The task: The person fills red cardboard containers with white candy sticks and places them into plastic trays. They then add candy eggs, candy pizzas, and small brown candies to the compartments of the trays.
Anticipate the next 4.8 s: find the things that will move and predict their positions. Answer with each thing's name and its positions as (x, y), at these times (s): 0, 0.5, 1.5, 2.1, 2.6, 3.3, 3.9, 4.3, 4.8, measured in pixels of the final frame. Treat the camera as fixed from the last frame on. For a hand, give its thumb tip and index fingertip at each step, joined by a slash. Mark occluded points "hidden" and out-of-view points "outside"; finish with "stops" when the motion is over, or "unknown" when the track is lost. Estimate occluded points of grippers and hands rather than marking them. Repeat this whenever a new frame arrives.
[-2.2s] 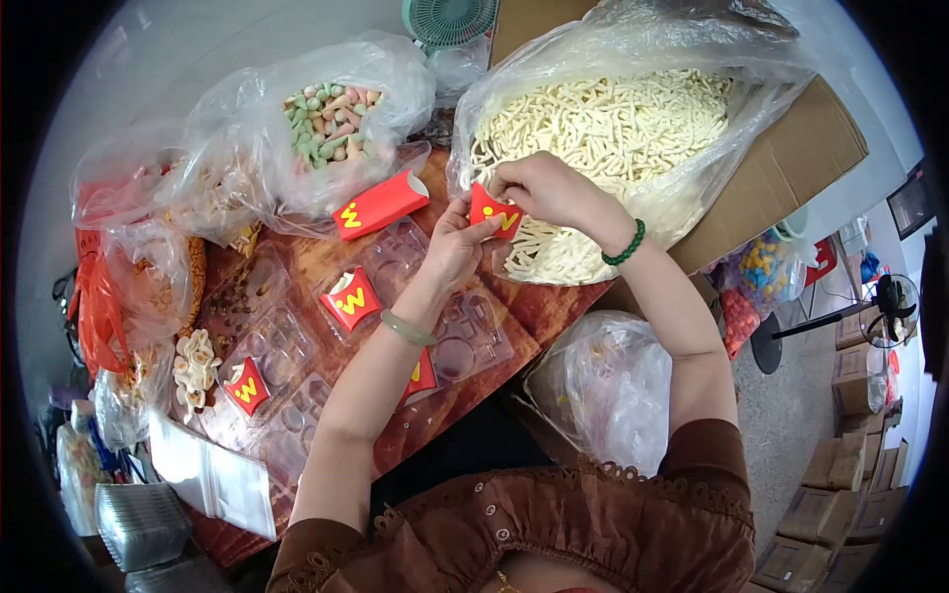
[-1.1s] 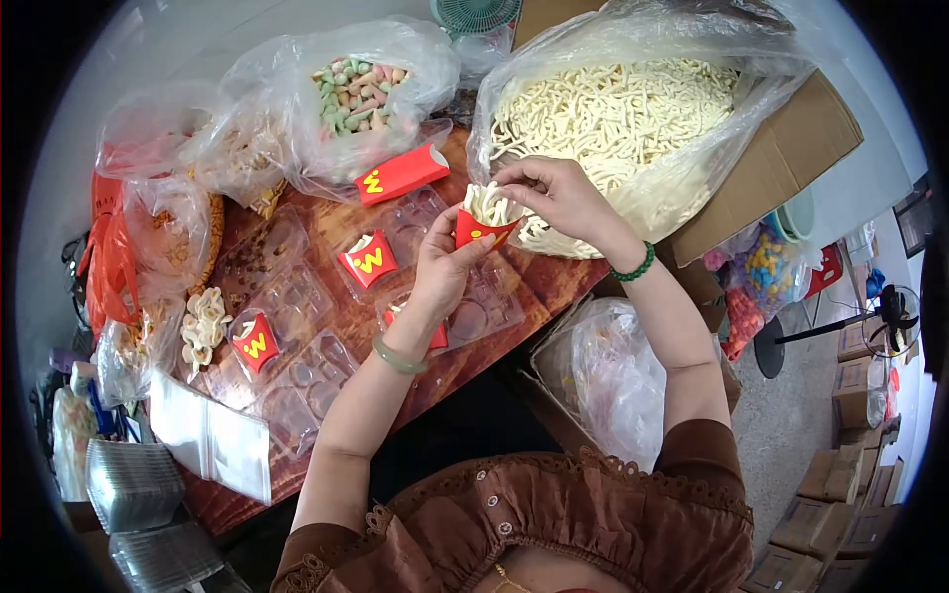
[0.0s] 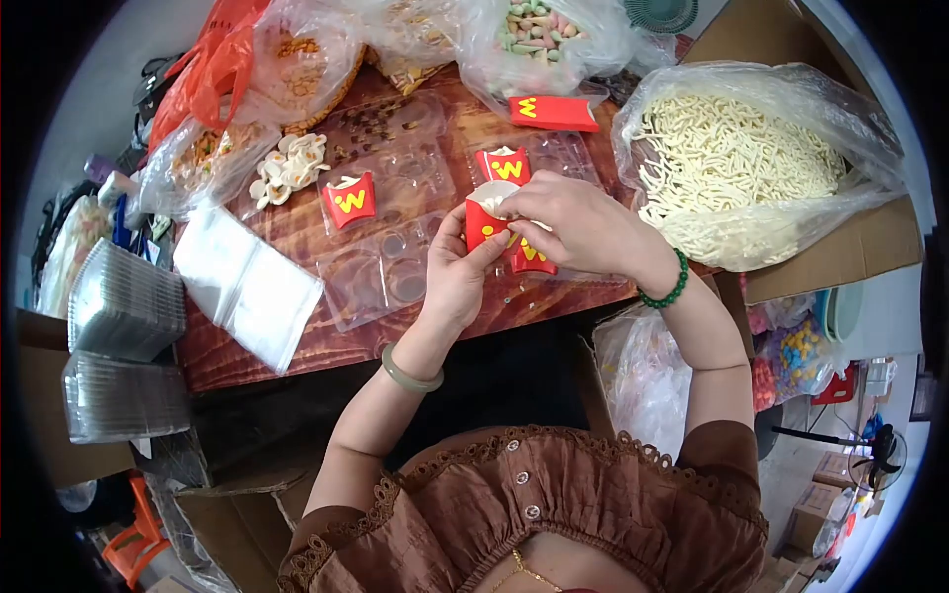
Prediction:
red fries carton with white candy sticks: (488, 221) (375, 266) (360, 277) stops
fried egg candy: hidden hidden hidden hidden (280, 133) (389, 154) (385, 162) stops
fried egg candy: hidden hidden hidden hidden hidden hidden hidden (341, 132) (393, 233)
fried egg candy: hidden hidden hidden hidden hidden hidden hidden (270, 195) (328, 237)
fried egg candy: hidden hidden hidden hidden (260, 152) (287, 176) (281, 175) (276, 174) (340, 211)
left hand: (501, 235)/(485, 204) (379, 273)/(361, 248) (281, 204)/(262, 180) (294, 166)/(284, 158) (251, 148)/(254, 151) (269, 156)/(289, 153) (303, 187)/(297, 182) (262, 170)/(277, 169) (326, 200)/(346, 204)
right hand: (523, 224)/(512, 211) (381, 264)/(375, 251) (330, 153)/(328, 141) (302, 156)/(287, 148) (280, 134)/(278, 128) (381, 148)/(377, 146) (309, 168)/(312, 160) (345, 126)/(343, 129) (391, 229)/(386, 220)

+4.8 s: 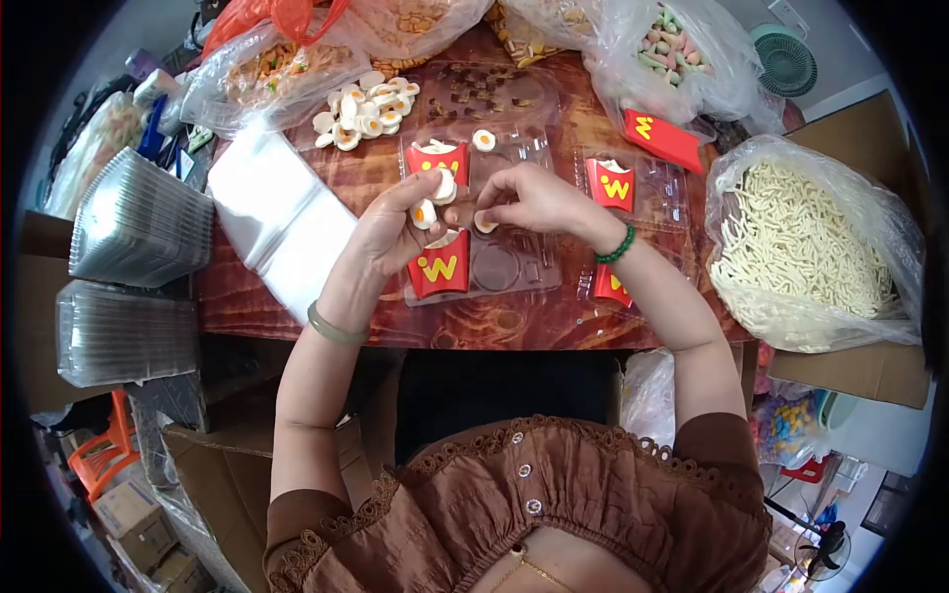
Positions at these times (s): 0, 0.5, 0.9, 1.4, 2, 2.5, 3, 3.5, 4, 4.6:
fried egg candy: hidden (555, 200) (649, 159) (645, 170) stops
fried egg candy: (423, 213) (516, 222) (590, 210) (603, 218) (669, 267) (651, 254) (649, 241) stops
fried egg candy: (443, 187) (534, 209) (609, 198) (625, 200) hidden hidden hidden hidden hidden hidden
left hand: (431, 169)/(452, 180) (546, 181)/(547, 187) (602, 182)/(617, 193) (622, 189)/(631, 192) (667, 332)/(673, 320) (645, 317)/(648, 312) (460, 94)/(460, 80) (286, 82)/(285, 69) (260, 64)/(265, 54) (237, 62)/(235, 52)
right hand: (488, 218)/(482, 205) (572, 186)/(562, 179) (659, 162)/(659, 156) (653, 168)/(653, 165) (682, 263)/(678, 255) (664, 254)/(663, 248) (646, 202)/(642, 189) (507, 138)/(498, 126) (297, 65)/(297, 63) (276, 58)/(282, 37)

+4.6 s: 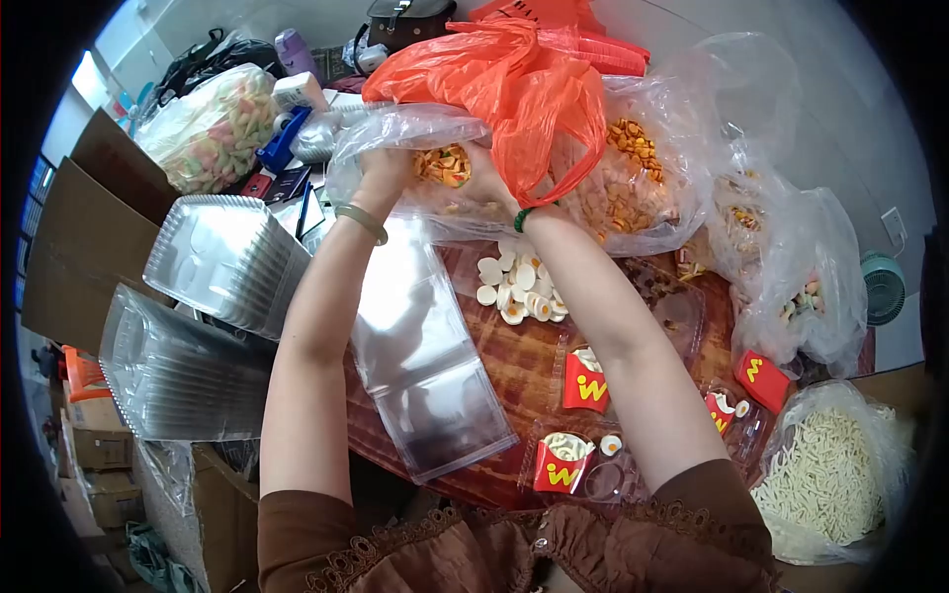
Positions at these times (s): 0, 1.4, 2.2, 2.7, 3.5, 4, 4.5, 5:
handful of pizza slice candies: hidden (465, 162) (540, 396) (544, 392) (542, 385) (587, 410) (595, 426) (561, 408)
clear bag of pizza candies: (430, 168) (455, 179) (466, 197) stops
pizza slice candy: hidden hidden hidden (654, 402) (636, 392) (633, 395) (629, 398) (625, 400)
pizza slice candy: hidden hidden hidden hidden hidden (616, 409) (636, 424) (640, 406)
left hand: (411, 137)/(411, 122) (442, 133)/(460, 123) (521, 364)/(557, 365) (533, 364)/(555, 360) (533, 358)/(553, 353) (587, 379)/(609, 374) (612, 407)/(627, 397) (578, 388)/(588, 371)
right hand: (457, 161)/(470, 136) (496, 172)/(500, 156) (582, 422)/(576, 404) (665, 405)/(655, 388) (638, 402)/(644, 391) (628, 414)/(628, 403) (651, 419)/(652, 405) (640, 415)/(636, 402)

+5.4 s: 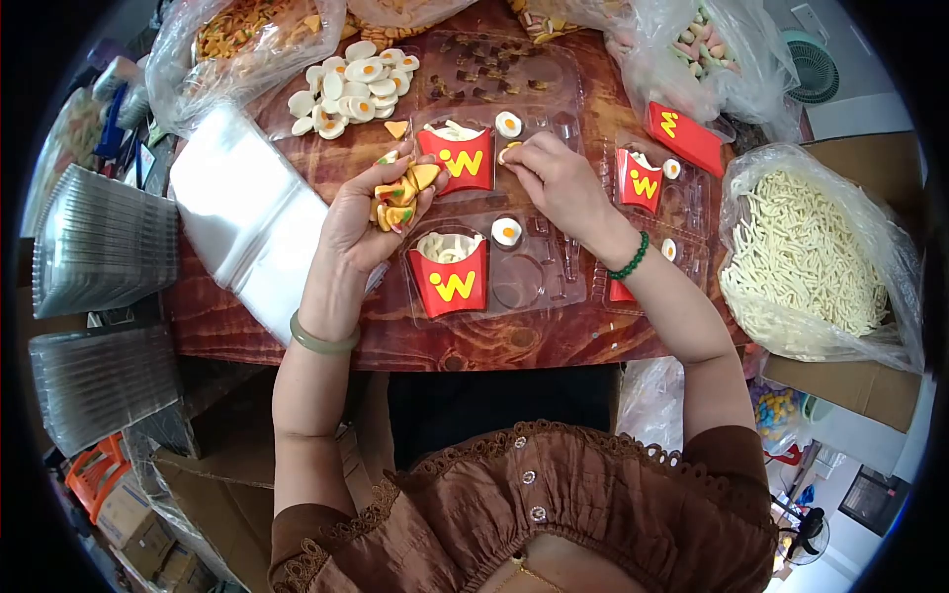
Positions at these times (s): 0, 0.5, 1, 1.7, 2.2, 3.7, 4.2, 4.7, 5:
handful of pizza slice candies: (402, 196) (341, 180) (378, 180) (414, 178) (439, 193) (442, 196) (455, 183) (474, 194) (453, 185)
left hand: (398, 158)/(412, 142) (327, 149)/(343, 128) (369, 146)/(385, 126) (412, 142)/(422, 130) (441, 155)/(455, 140) (437, 151)/(458, 133) (451, 141)/(469, 127) (476, 146)/(495, 137) (448, 145)/(473, 136)
right hand: (515, 172)/(514, 161) (378, 126)/(386, 114) (510, 148)/(500, 141) (512, 184)/(511, 170) (536, 185)/(532, 172) (552, 191)/(551, 176) (537, 185)/(539, 178) (505, 203)/(503, 184) (555, 168)/(552, 154)

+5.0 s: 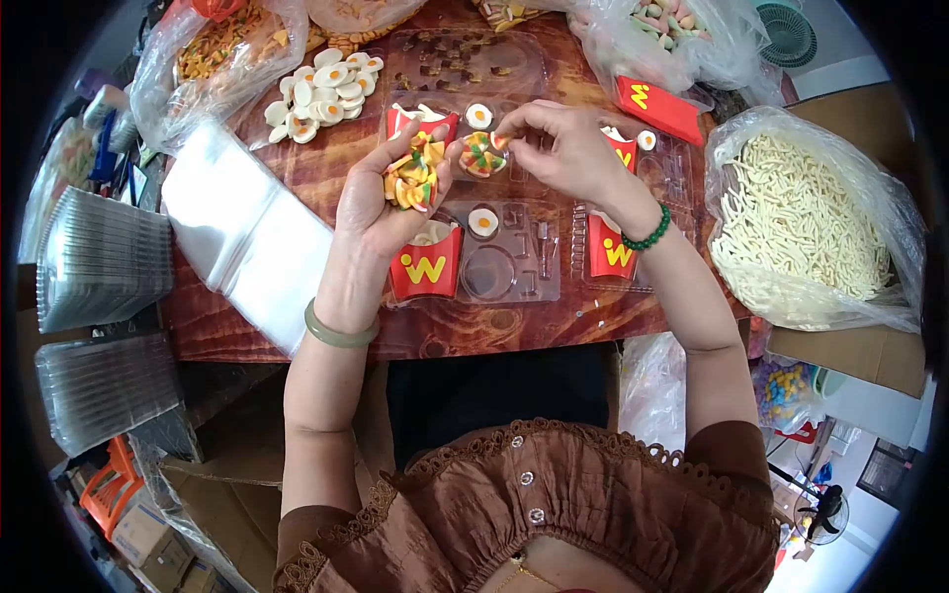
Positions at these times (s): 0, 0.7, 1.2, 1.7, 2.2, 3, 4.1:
handful of pizza slice candies: (415, 172) (378, 188) (429, 298) (454, 314) (477, 311) (460, 324) (460, 321)
clear plastic compartment tray: (473, 256) (473, 256) (473, 256) (468, 236) (485, 245) stops
pizza slice candy: hidden hidden hidden hidden (495, 282) (497, 253) (485, 262)
left hand: (406, 134)/(431, 123) (365, 149)/(382, 131) (407, 255)/(428, 230) (429, 282)/(448, 257) (445, 273)/(472, 251) (437, 291)/(454, 267) (443, 285)/(457, 259)
right hand: (511, 144)/(509, 131) (504, 156)/(501, 142) (512, 145)/(502, 132) (542, 288)/(541, 259) (510, 284)/(502, 268) (505, 258)/(505, 242) (495, 261)/(498, 245)

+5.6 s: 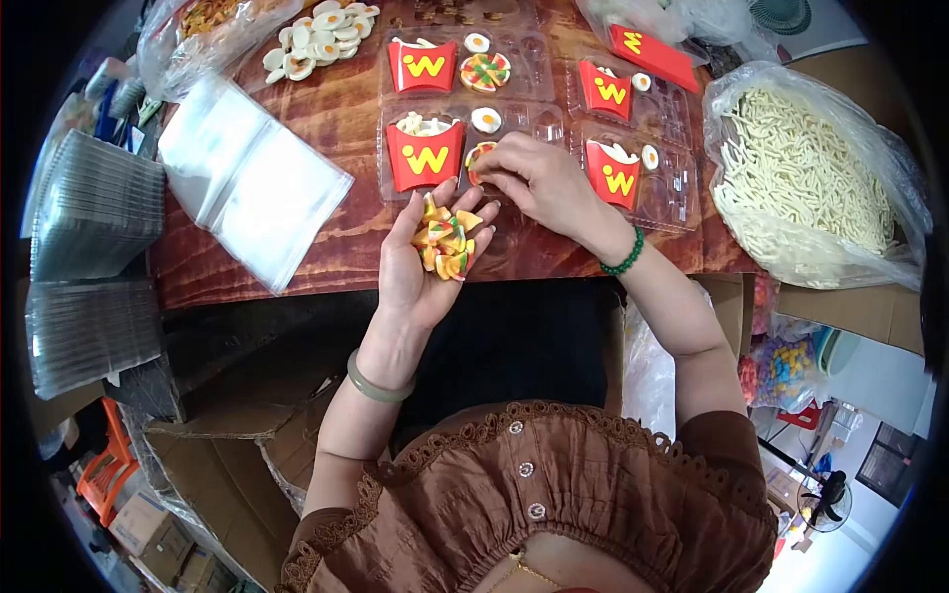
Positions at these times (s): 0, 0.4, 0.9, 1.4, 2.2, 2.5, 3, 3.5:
handful of pizza slice candies: (446, 239) (446, 241) (446, 245) (444, 244) (464, 251) (464, 250) (477, 251) (470, 245)
left hand: (414, 194)/(454, 183) (412, 195)/(454, 180) (420, 195)/(458, 184) (421, 195)/(458, 182) (447, 196)/(489, 193) (448, 197)/(487, 194) (455, 191)/(495, 191) (446, 190)/(492, 188)
right hand: (495, 180)/(486, 169) (494, 182)/(484, 165) (518, 176)/(504, 164) (515, 188)/(508, 178) (520, 164)/(512, 155) (512, 179)/(508, 168) (504, 220)/(501, 207) (508, 205)/(507, 199)

